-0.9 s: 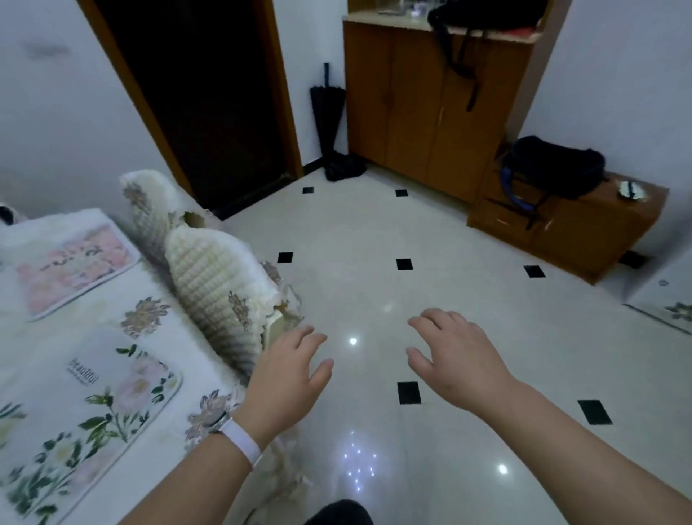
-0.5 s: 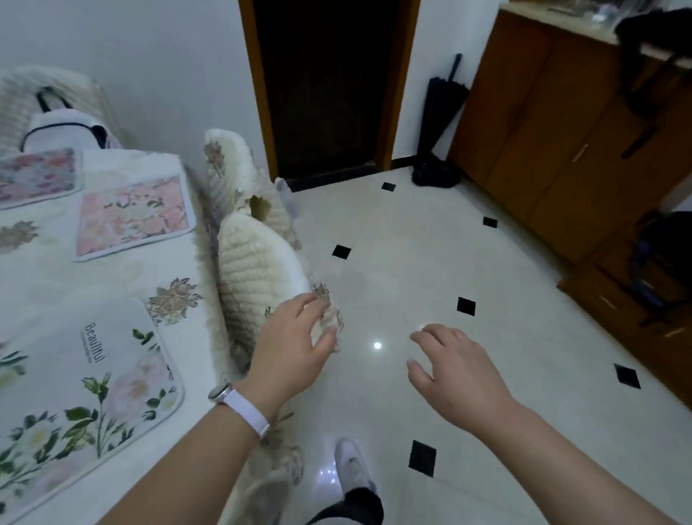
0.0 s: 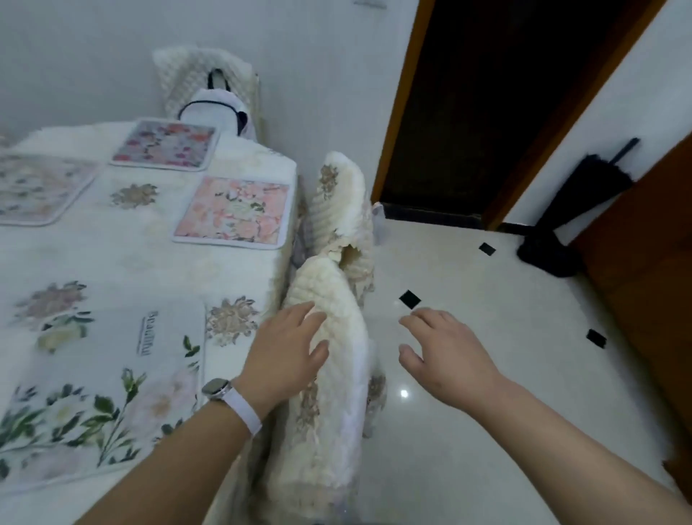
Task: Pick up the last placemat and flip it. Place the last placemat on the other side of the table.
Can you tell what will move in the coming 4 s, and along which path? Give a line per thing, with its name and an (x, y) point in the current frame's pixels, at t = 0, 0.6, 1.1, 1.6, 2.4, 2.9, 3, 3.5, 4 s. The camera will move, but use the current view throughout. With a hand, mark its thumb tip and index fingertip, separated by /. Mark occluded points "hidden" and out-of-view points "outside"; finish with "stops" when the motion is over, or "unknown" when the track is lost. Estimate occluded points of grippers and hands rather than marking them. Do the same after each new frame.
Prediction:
white floral placemat printed with 'Beautiful': (95, 388) (95, 388) (95, 388) (95, 388) (124, 379) (134, 419) (140, 422) (153, 384) (171, 334)
left hand: (324, 343)/(318, 322) (259, 345)/(245, 338) (253, 394)/(229, 391) (193, 430)/(165, 437) (178, 426)/(169, 430) (206, 434)/(191, 435) (206, 444)/(179, 450) (155, 459)/(134, 459) (215, 353)/(190, 361)
right hand: (402, 343)/(401, 317) (292, 286)/(278, 275) (262, 294)/(246, 292) (230, 304)/(224, 304) (205, 309)/(203, 310) (215, 364)/(209, 367) (200, 347)/(196, 348) (197, 313)/(192, 316) (229, 292)/(225, 292)

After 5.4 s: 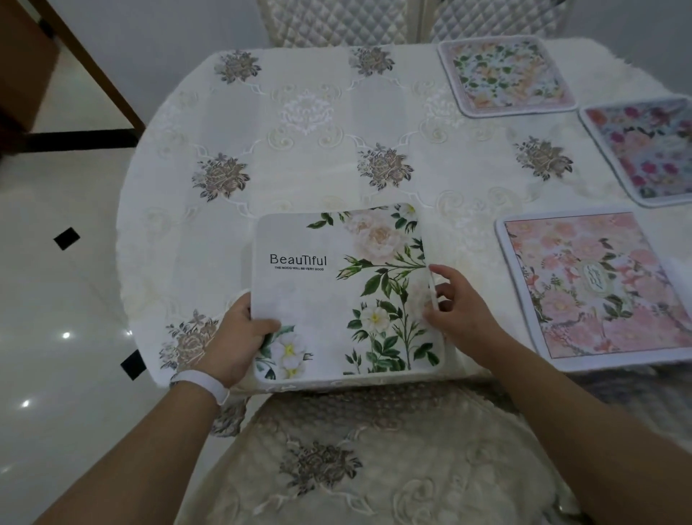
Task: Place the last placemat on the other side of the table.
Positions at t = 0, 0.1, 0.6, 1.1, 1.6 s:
white floral placemat printed with 'Beautiful': (344, 290) (347, 299) stops
left hand: (278, 326)/(279, 299) (284, 327)/(283, 304) (281, 365)/(263, 319) (280, 392)/(274, 347) (275, 394)/(273, 350)
right hand: (423, 311)/(427, 268) (422, 315)/(427, 277) (424, 339)/(429, 299) (418, 381)/(422, 323) (423, 383)/(424, 327)

